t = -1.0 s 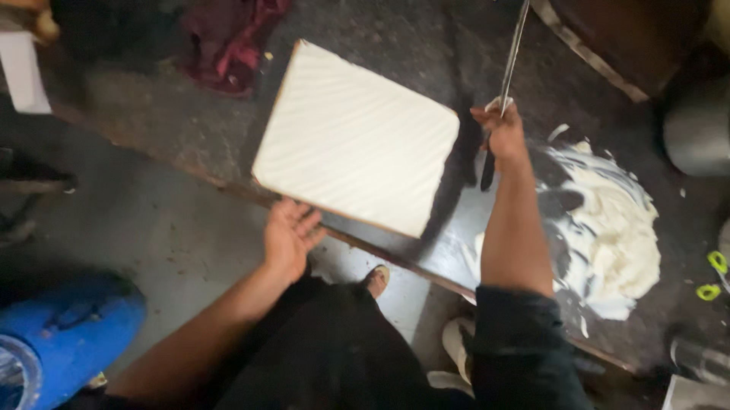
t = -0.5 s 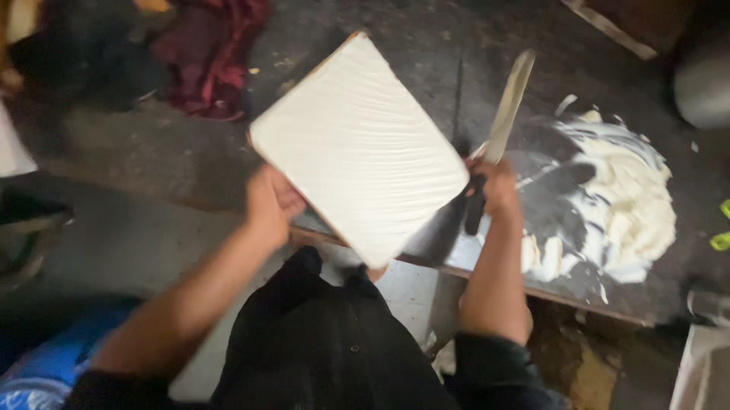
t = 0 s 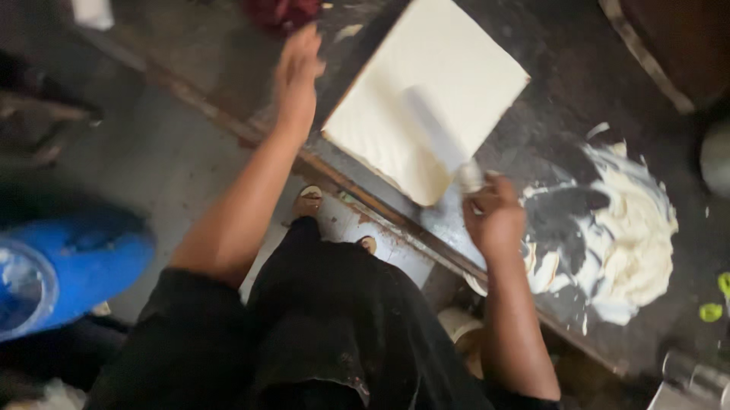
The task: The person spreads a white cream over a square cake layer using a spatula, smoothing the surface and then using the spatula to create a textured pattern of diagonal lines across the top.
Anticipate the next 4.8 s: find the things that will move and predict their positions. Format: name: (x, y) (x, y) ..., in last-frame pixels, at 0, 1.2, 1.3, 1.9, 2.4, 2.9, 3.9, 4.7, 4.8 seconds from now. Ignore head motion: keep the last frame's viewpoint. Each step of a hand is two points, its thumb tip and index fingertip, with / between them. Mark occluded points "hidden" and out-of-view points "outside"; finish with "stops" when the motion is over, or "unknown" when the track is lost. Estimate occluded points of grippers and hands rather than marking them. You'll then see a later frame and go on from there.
long metal spatula with black handle: (460, 163) (509, 260) (535, 266) outside outside outside (537, 343) (499, 292) (526, 323)
left hand: (314, 67)/(312, 40) (324, 204)/(321, 184) (379, 221)/(385, 200) outside outside outside (498, 344)/(503, 326) (491, 325)/(493, 309) (479, 316)/(481, 300)
right hand: (469, 196)/(474, 190) (519, 287)/(530, 281) (524, 299)/(531, 299) outside outside outside (542, 364)/(545, 344) (510, 313)/(511, 295) (535, 349)/(531, 329)

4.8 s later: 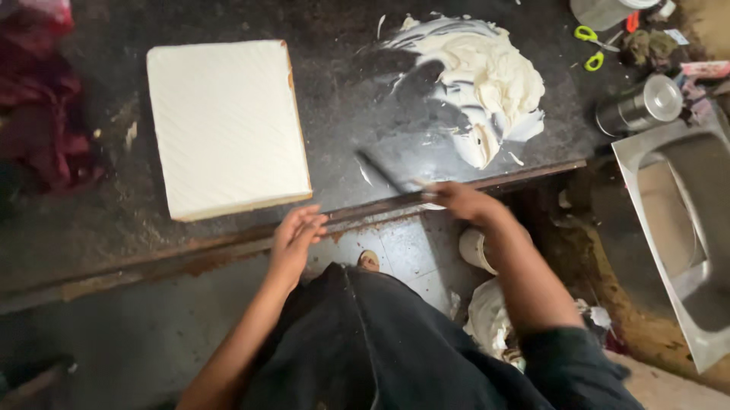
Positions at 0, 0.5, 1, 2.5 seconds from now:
long metal spatula with black handle: (417, 188) (435, 194) (470, 171) (424, 183)
left hand: (315, 220)/(318, 208) (302, 219)/(308, 207) (338, 214)/(342, 204) (340, 203)/(341, 192)
right hand: (437, 199)/(427, 188) (439, 198)/(436, 213) (468, 188)/(470, 189) (435, 186)/(431, 190)

